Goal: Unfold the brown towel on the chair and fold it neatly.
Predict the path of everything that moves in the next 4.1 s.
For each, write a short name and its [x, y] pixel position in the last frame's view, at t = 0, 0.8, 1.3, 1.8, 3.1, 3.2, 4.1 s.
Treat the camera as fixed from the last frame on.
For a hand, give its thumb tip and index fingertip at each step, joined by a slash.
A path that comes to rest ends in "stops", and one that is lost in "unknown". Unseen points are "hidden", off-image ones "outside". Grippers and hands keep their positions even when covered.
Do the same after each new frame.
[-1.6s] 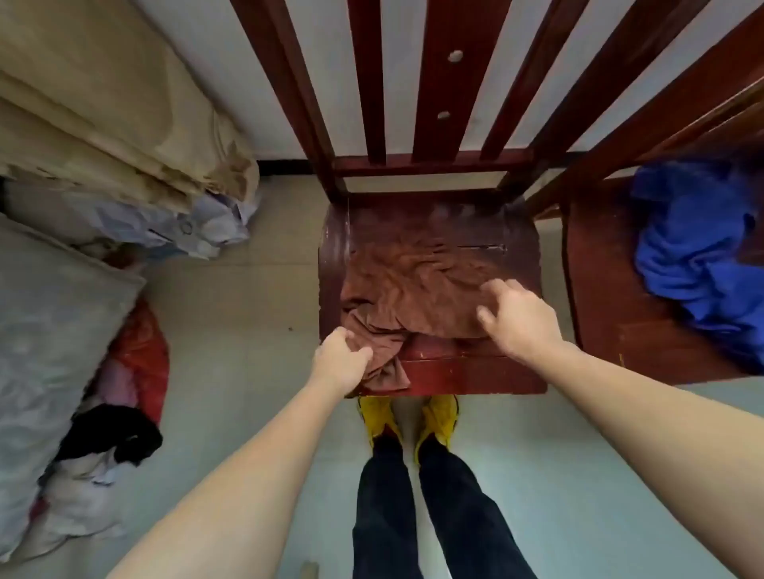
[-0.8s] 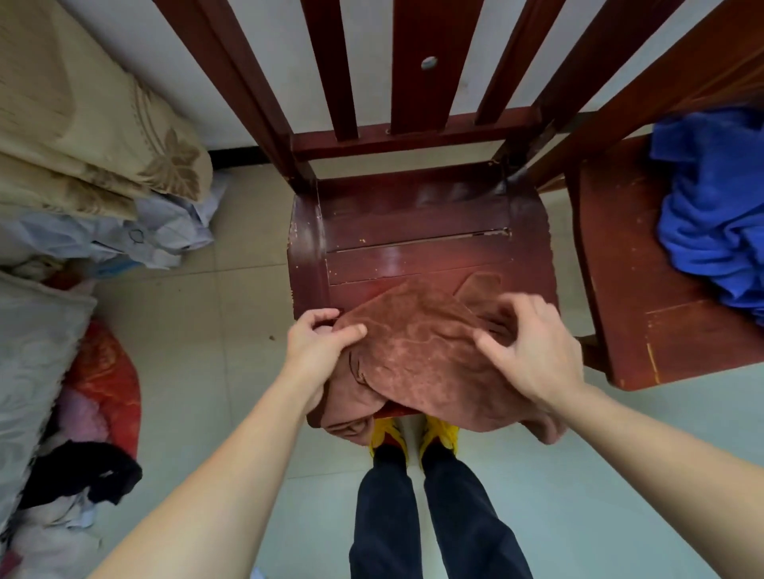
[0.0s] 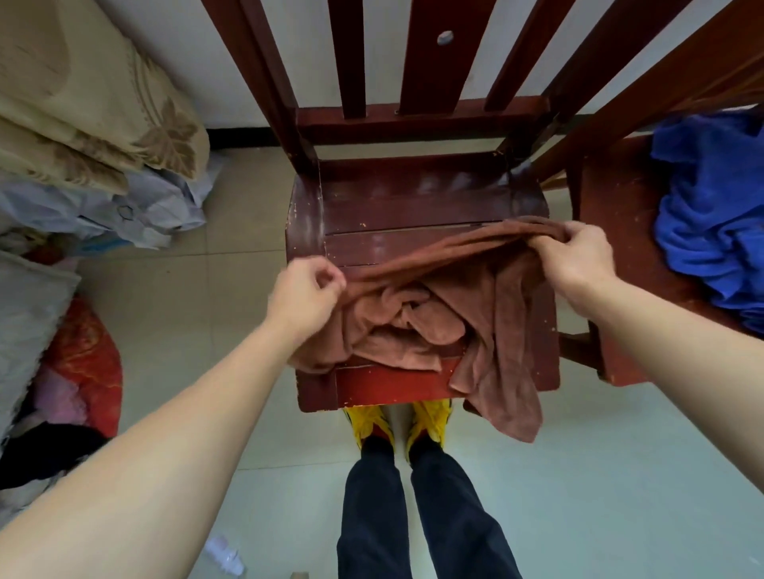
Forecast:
brown towel: [442, 304] [429, 309] [410, 316] [423, 303] [426, 276] [425, 278] [425, 288]
left hand: [343, 284]/[344, 289] [319, 299]/[317, 310] [342, 314]/[336, 335] [356, 283]/[334, 284] [345, 233]/[343, 197] [343, 245]/[334, 205] [347, 234]/[327, 187]
right hand: [528, 233]/[533, 236] [513, 328]/[528, 327] [421, 247]/[438, 227] [521, 307]/[528, 312] [496, 230]/[490, 192] [494, 246]/[491, 200] [489, 237]/[487, 191]

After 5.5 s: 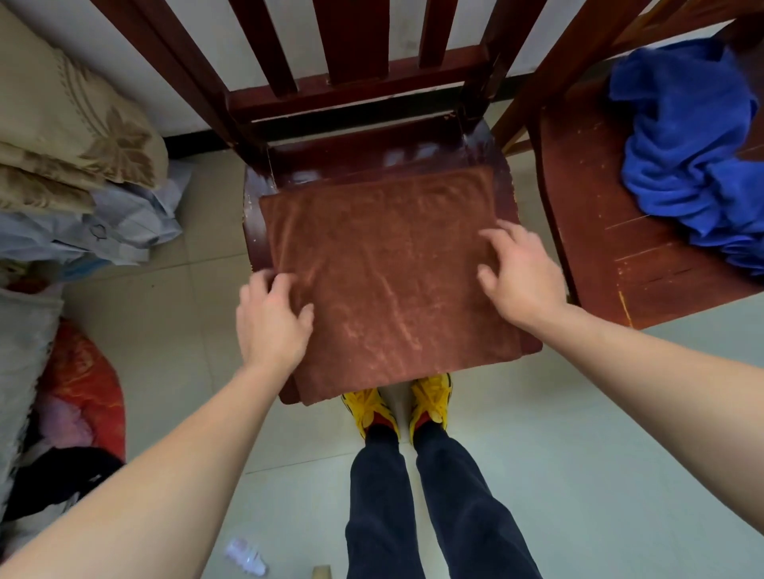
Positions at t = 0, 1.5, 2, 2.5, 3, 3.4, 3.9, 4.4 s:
brown towel: [394, 281] [394, 258] [390, 259] [393, 266] [392, 264] [387, 263] [385, 262] [395, 267]
left hand: [309, 303]/[292, 278] [283, 266]/[267, 265] [337, 405]/[328, 396] [336, 397]/[333, 398] [283, 271]/[269, 271] [331, 390]/[320, 398] [322, 397]/[309, 389] [293, 336]/[269, 347]
right hand: [482, 265]/[483, 231] [499, 215]/[510, 210] [514, 365]/[514, 340] [523, 359]/[525, 360] [497, 219]/[497, 219] [510, 361]/[523, 370] [499, 350]/[511, 359] [548, 277]/[554, 287]

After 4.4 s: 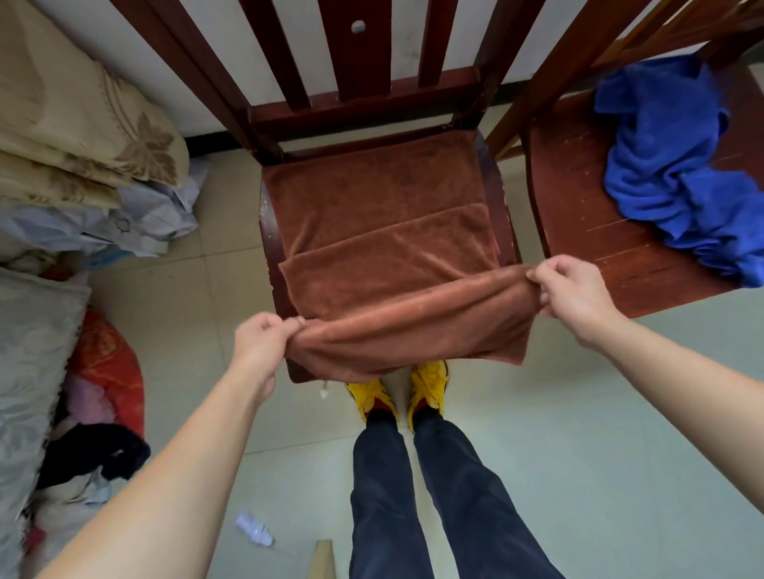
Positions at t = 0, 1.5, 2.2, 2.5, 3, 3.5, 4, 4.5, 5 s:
brown towel: [394, 263] [407, 362] [425, 473] [425, 451] [415, 350] [406, 286] [397, 272] [395, 261] [398, 269]
left hand: [304, 322]/[284, 330] [315, 479]/[321, 482] outside outside [280, 424]/[295, 421] [268, 243]/[269, 244] [285, 195]/[289, 200] [295, 209]/[289, 201] [319, 344]/[306, 352]
right hand: [530, 274]/[534, 283] [567, 427]/[569, 430] [619, 554]/[621, 557] [603, 512]/[599, 520] [574, 357]/[570, 334] [527, 201]/[527, 204] [485, 160]/[488, 172] [466, 172]/[473, 160] [509, 299]/[514, 304]

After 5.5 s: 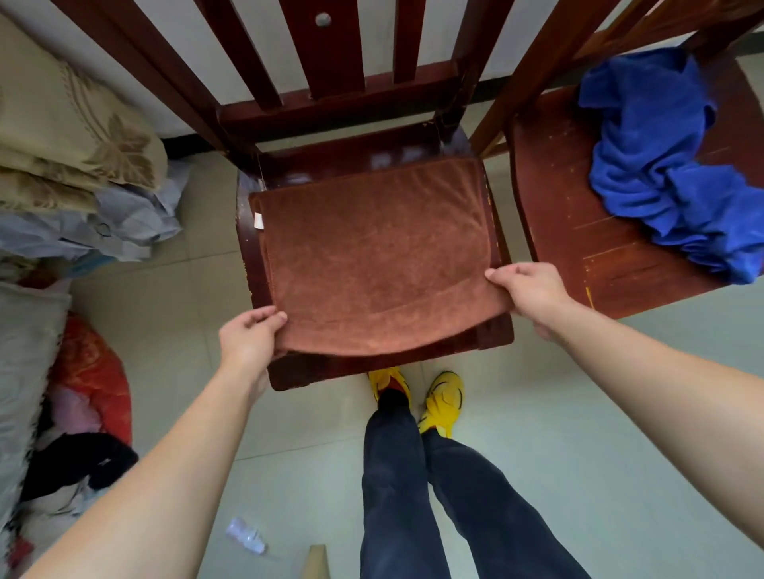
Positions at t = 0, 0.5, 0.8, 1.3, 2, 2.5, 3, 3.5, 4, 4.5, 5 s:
brown towel: [380, 257] [374, 255] [376, 255] [381, 270] [382, 273] [389, 293] [384, 270] [384, 277] [386, 274] [396, 323] [393, 355]
left hand: [283, 312]/[279, 308] [295, 310]/[283, 305] [287, 319]/[285, 320] [305, 399]/[302, 388] [321, 383]/[311, 397] [310, 421]/[301, 424] [326, 398]/[316, 384] [321, 388]/[306, 373] [319, 390]/[306, 374] [315, 429]/[310, 427] [285, 445]/[271, 448]
right hand: [486, 270]/[491, 284] [469, 270]/[482, 270] [480, 264]/[488, 274] [488, 336]/[495, 327] [477, 314]/[488, 302] [515, 376]/[525, 383] [491, 365]/[498, 340] [487, 372]/[498, 366] [484, 358]/[495, 342] [507, 390]/[507, 381] [532, 390]/[547, 396]

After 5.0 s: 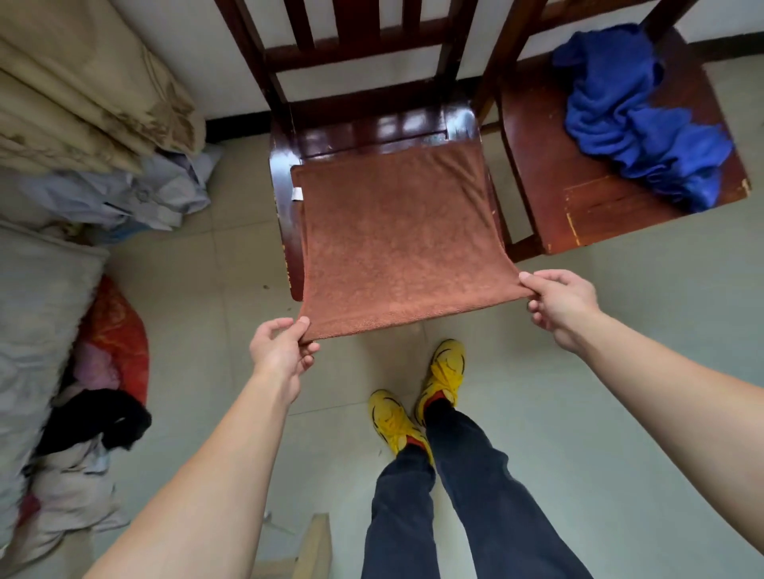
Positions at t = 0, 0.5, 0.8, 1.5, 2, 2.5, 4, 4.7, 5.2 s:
brown towel: [400, 239] [395, 193] [397, 191] [397, 194] [393, 200] [396, 199] [346, 196] [354, 193] [377, 182]
left hand: [306, 320]/[293, 322] [302, 220]/[303, 208] [298, 165]/[296, 173] [329, 183]/[313, 169] [315, 256]/[310, 246] [339, 245]/[331, 166] [323, 242]/[320, 167] [344, 180]/[350, 174] [356, 111]/[352, 149]
right hand: [520, 273]/[532, 277] [496, 181]/[498, 174] [477, 137]/[488, 144] [452, 151]/[452, 144] [486, 227]/[493, 228] [460, 190]/[475, 190] [370, 146]/[375, 142] [365, 219]/[395, 211] [415, 207]/[409, 182]

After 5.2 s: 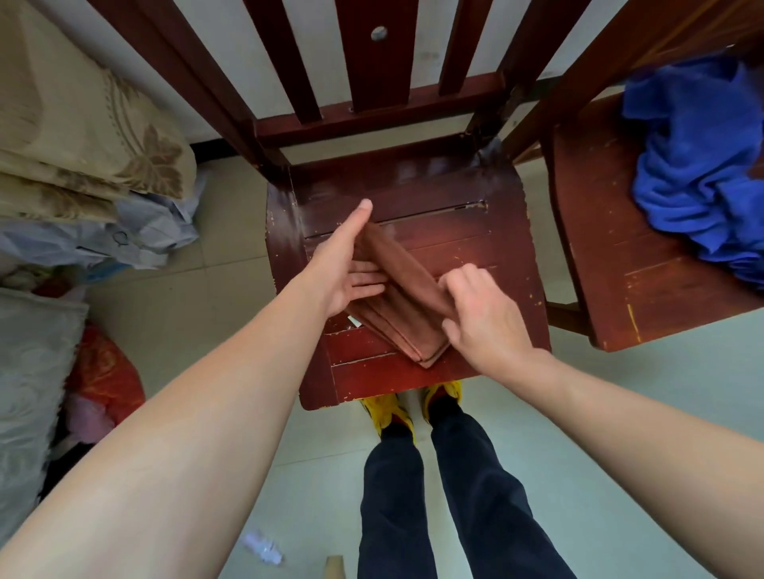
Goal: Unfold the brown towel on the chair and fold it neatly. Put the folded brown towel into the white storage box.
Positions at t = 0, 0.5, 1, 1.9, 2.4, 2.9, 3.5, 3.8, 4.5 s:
brown towel: [403, 293] [386, 308] [395, 308] [540, 446] outside hidden hidden hidden hidden
left hand: [378, 210]/[369, 239] [340, 294]/[350, 268] [383, 306]/[369, 273] [459, 438]/[481, 399] outside unknown
right hand: [450, 323]/[444, 296] [419, 362]/[413, 346] [406, 348]/[410, 334] [631, 512]/[610, 430] outside unknown

